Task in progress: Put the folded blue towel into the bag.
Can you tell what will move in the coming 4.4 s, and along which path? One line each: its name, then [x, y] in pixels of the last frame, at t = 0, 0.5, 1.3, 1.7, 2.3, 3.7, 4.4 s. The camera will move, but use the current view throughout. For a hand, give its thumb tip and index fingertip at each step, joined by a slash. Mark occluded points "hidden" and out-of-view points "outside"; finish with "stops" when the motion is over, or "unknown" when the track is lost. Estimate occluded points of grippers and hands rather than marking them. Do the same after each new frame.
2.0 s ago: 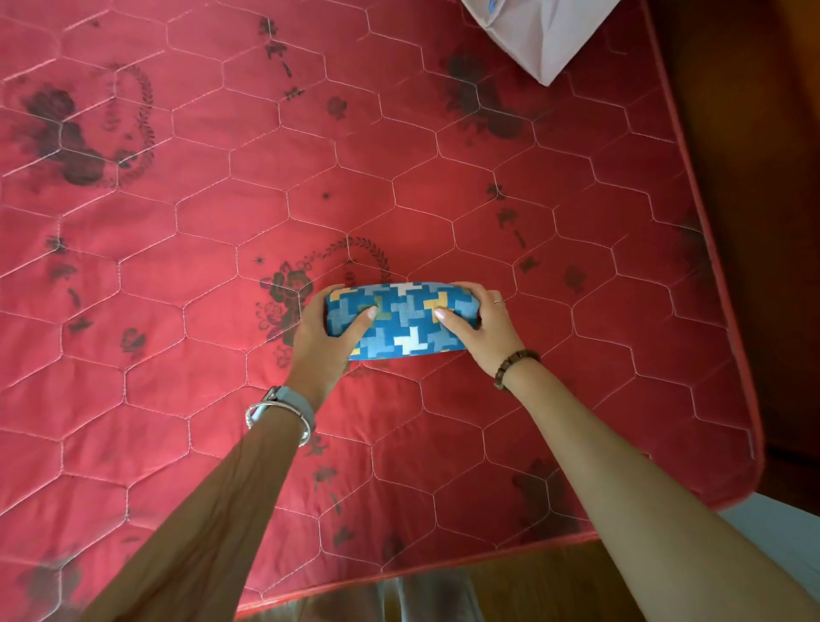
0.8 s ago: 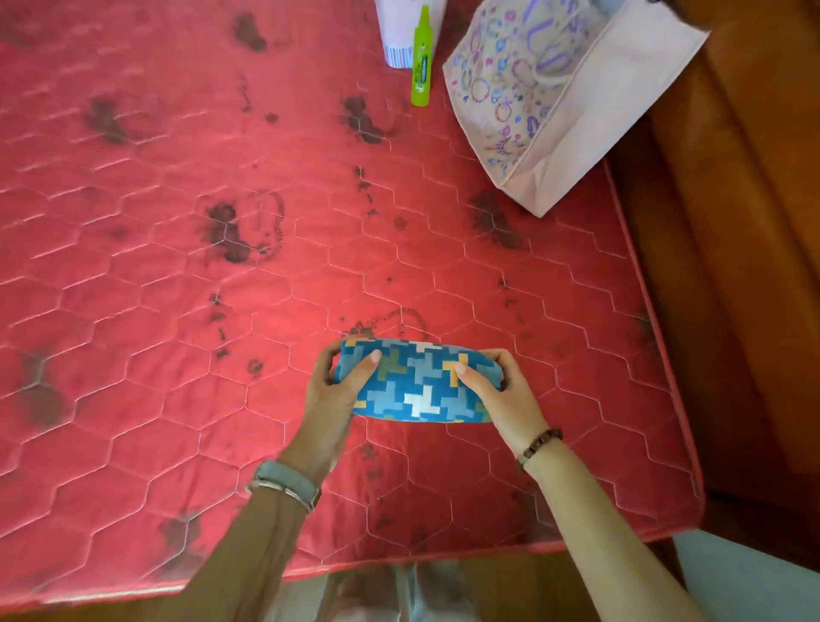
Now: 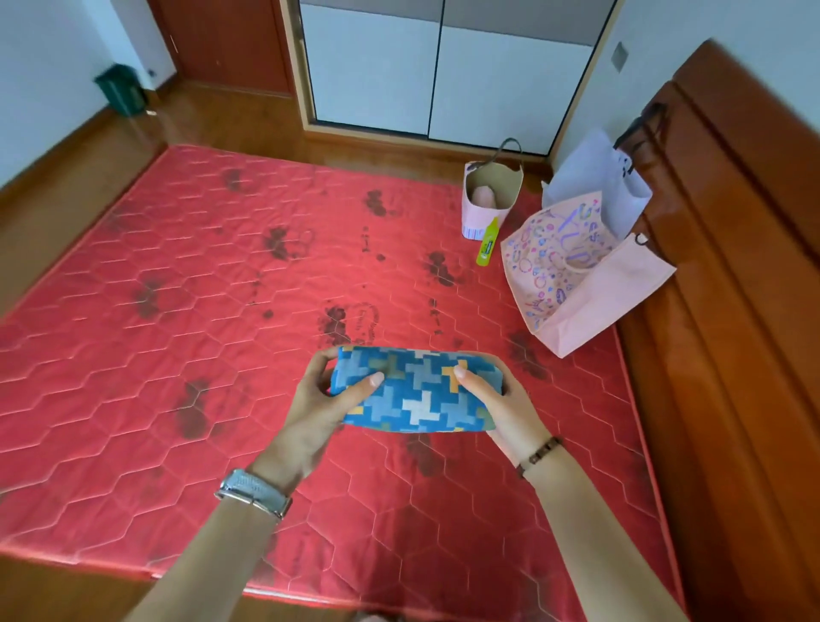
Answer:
blue patterned towel: [415, 390] [413, 435] outside outside outside outside outside
left hand: [380, 383]/[362, 355] [363, 428]/[336, 419] outside outside outside outside outside
right hand: [450, 374]/[454, 361] [445, 434]/[446, 389] [111, 585]/[122, 544] outside outside outside outside

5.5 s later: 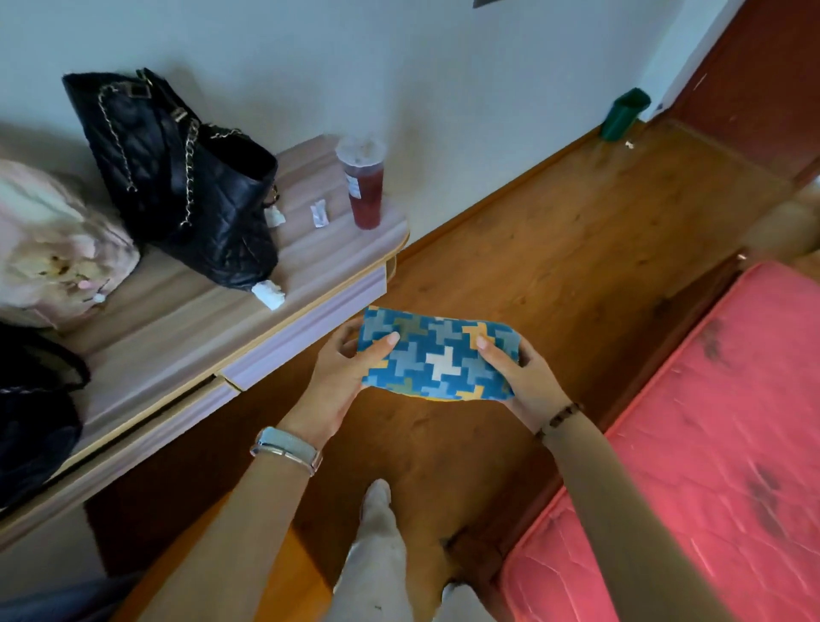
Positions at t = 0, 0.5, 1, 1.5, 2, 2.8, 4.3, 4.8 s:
blue patterned towel: [438, 355] [446, 308] [527, 271] [609, 225] [661, 178] [745, 122] outside outside
left hand: [397, 344]/[382, 323] [411, 284]/[405, 273] [508, 238]/[492, 236] [594, 189]/[573, 192] [649, 144]/[630, 154] [742, 87]/[725, 102] outside outside
right hand: [475, 344]/[478, 329] [479, 299]/[489, 303] [567, 264]/[565, 279] [650, 225]/[644, 234] [700, 166]/[690, 192] [785, 115]/[776, 141] outside outside

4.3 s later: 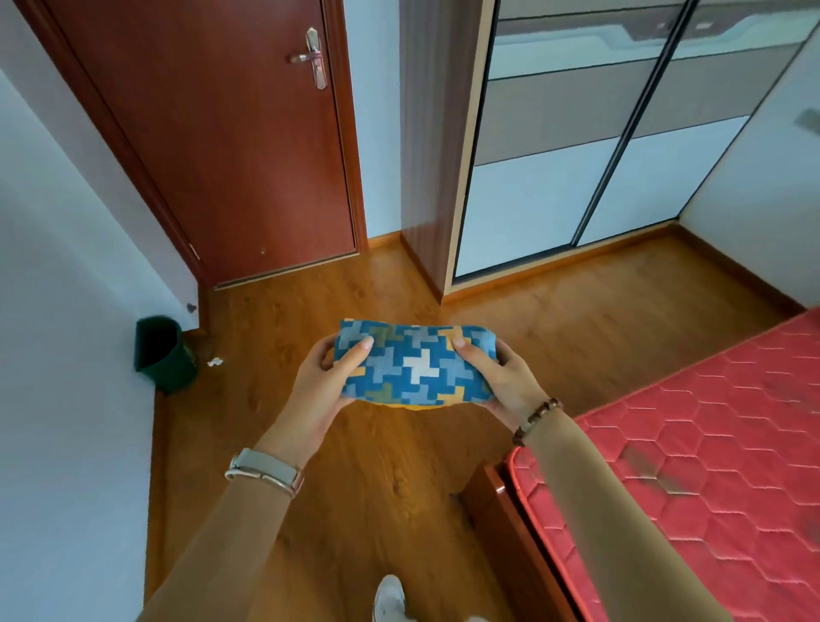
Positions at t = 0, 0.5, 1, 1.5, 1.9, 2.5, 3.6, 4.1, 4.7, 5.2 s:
blue patterned towel: [415, 364] [405, 281] [450, 193] [505, 156] [542, 107] [593, 97] [731, 112] [785, 112] outside outside
left hand: [370, 343]/[360, 329] [368, 257]/[363, 254] [425, 170]/[425, 170] [485, 128]/[484, 137] [525, 79]/[527, 90] [583, 66]/[589, 84] [725, 83]/[726, 97] [786, 84]/[783, 100] outside outside
right hand: [454, 345]/[460, 339] [438, 266]/[446, 268] [480, 181]/[487, 189] [535, 150]/[539, 160] [567, 96]/[573, 115] [619, 89]/[626, 108] [765, 106]/[767, 121] [819, 106]/outside outside outside

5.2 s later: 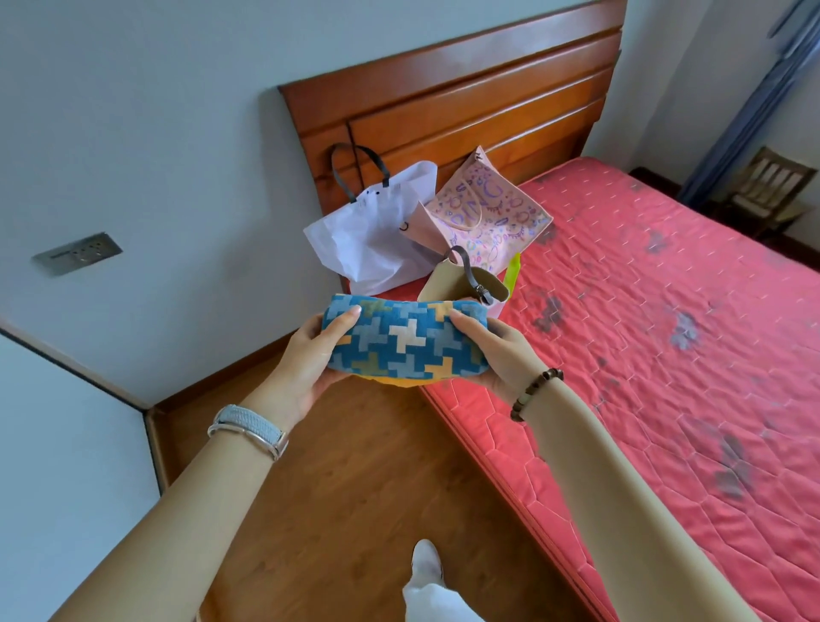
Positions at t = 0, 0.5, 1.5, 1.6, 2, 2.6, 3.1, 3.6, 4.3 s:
blue patterned towel: [405, 339] [385, 283] [368, 255] [369, 253] [383, 264] [429, 285] [448, 290] [460, 306] [460, 305]
left hand: [357, 313]/[355, 310] [346, 260]/[344, 263] [371, 243]/[372, 259] [372, 242]/[370, 254] [390, 253]/[385, 257] [437, 274]/[433, 288] [450, 279]/[449, 288] [455, 302]/[457, 300] [455, 290]/[461, 293]
right hand: [450, 315]/[449, 318] [418, 261]/[419, 271] [376, 264]/[391, 268] [381, 261]/[391, 267] [401, 257]/[405, 264] [437, 284]/[431, 287] [450, 295]/[451, 296] [451, 315]/[465, 315] [461, 298]/[469, 300]

